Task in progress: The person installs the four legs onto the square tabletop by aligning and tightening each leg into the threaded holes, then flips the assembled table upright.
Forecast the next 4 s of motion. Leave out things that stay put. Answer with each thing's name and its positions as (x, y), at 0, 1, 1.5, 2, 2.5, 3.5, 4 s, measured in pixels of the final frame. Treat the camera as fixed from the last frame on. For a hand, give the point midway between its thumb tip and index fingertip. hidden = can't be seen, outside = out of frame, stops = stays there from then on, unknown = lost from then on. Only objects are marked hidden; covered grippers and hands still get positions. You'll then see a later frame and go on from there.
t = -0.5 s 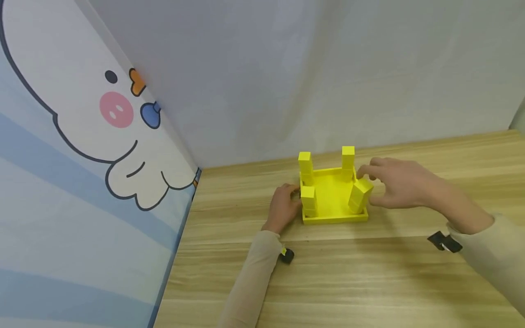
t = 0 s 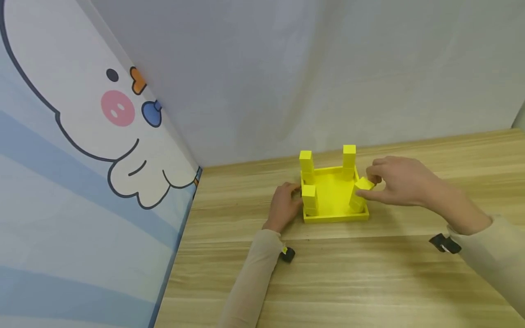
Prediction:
yellow square table leg: (360, 194) (358, 202) (357, 200) (358, 200) (356, 206) (358, 200) hidden

